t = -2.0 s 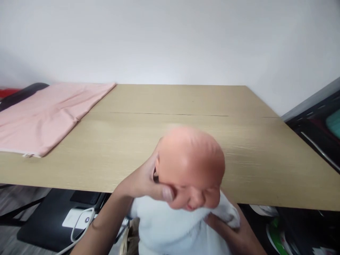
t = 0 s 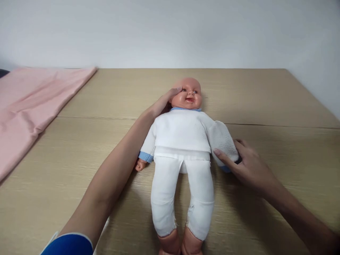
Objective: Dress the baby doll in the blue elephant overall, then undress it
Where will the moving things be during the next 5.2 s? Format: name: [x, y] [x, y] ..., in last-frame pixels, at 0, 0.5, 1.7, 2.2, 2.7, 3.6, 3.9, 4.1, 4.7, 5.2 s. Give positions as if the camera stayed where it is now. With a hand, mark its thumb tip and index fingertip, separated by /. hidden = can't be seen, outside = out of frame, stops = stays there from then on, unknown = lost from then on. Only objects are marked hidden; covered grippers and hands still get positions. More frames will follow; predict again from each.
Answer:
left hand: [179, 85]/[189, 92] [182, 84]/[192, 92] [164, 89]/[164, 89] outside/[239, 247] outside/[188, 254] unknown
right hand: [215, 147]/[220, 147] [217, 148]/[222, 149] [237, 166]/[248, 143] unknown

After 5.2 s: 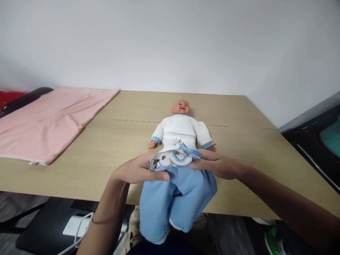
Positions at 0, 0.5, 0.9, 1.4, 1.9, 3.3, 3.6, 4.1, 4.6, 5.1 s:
blue elephant overall: [178, 186] [184, 185] [187, 178] [183, 172] [183, 166] [179, 186] [177, 190] [177, 190] [178, 179] [177, 167]
left hand: [172, 179]/[172, 174] [166, 213]/[187, 180] [177, 154]/[182, 155] [167, 170]/[173, 175] [169, 166]/[175, 161] [167, 181]/[166, 174] [168, 187]/[165, 182] [164, 184]/[164, 175] [160, 169]/[160, 162] [161, 164]/[157, 158]
right hand: [183, 164]/[177, 166] [191, 194]/[173, 178] [187, 173]/[171, 160] [184, 157]/[176, 160] [187, 171]/[172, 169] [178, 180]/[174, 178] [180, 186]/[176, 176] [178, 185]/[173, 165] [179, 175]/[176, 173] [177, 165]/[177, 161]

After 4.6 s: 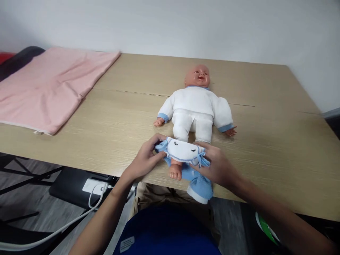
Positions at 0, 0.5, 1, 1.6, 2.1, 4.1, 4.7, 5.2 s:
blue elephant overall: [189, 163] [188, 151] [196, 152] [216, 155] [215, 151] [220, 142] [225, 156] [218, 159]
left hand: [168, 150]/[169, 143] [170, 146]/[165, 138] [185, 144]/[182, 126] [214, 144]/[210, 144] [212, 164]/[209, 156] [216, 157]/[221, 145] [212, 154]/[216, 149] [208, 156]/[213, 149]
right hand: [189, 159]/[187, 156] [190, 148]/[189, 143] [211, 144]/[204, 147] [236, 141]/[223, 139] [228, 157]/[234, 156] unknown

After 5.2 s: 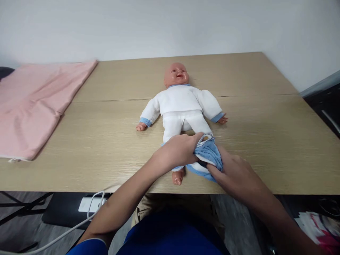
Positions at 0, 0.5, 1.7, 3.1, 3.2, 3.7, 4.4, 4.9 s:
blue elephant overall: [207, 155] [211, 161] [203, 155] [196, 146] [197, 146] [186, 147] [185, 136] [185, 132]
left hand: [197, 154]/[202, 145] [197, 158]/[203, 143] [197, 155]/[200, 138] [200, 155]/[188, 146] [201, 158]/[189, 144] [170, 153]/[163, 142] [167, 116]/[162, 121] [170, 119]/[163, 123]
right hand: [208, 160]/[207, 153] [216, 167]/[219, 156] [205, 161]/[210, 156] [206, 153]/[198, 144] [207, 157]/[198, 141] [203, 141]/[203, 140] [196, 123]/[200, 124] [195, 109]/[201, 114]

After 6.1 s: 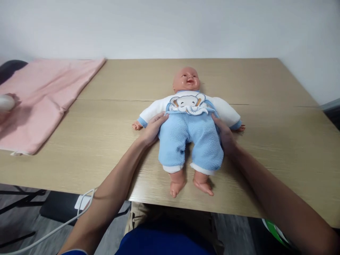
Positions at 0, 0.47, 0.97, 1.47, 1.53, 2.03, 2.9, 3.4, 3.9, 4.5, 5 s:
baby doll in white clothes: [189, 118] [188, 119] [189, 117] [190, 111] [191, 110] [191, 110] [189, 114] [192, 102] [193, 107] [191, 109] [188, 109]
blue elephant overall: [190, 131] [190, 131] [191, 134] [189, 130] [189, 130] [190, 128] [190, 131] [193, 119] [193, 126] [190, 126] [189, 126]
left hand: [171, 114]/[172, 117] [172, 109]/[170, 113] [171, 109]/[167, 116] [167, 106]/[166, 110] [167, 104]/[166, 109] [172, 107]/[168, 112] [165, 126]/[169, 120] [170, 113]/[172, 111] unknown
right hand: [209, 112]/[200, 112] [208, 116]/[216, 121] [202, 105]/[202, 114] [213, 106]/[207, 104] [212, 105]/[206, 103] [218, 101]/[219, 110] [211, 125]/[209, 125] [211, 111]/[212, 117] [217, 105]/[219, 119] [215, 109]/[216, 110] [231, 102]/[231, 109]

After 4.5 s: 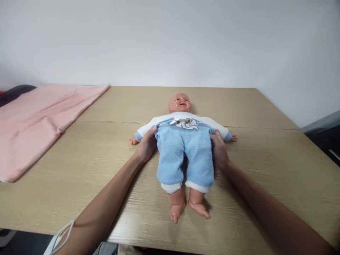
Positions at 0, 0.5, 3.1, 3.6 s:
right hand: [207, 132]/[208, 133] [221, 127]/[222, 133] [167, 108]/[173, 114] [173, 113]/[182, 118]

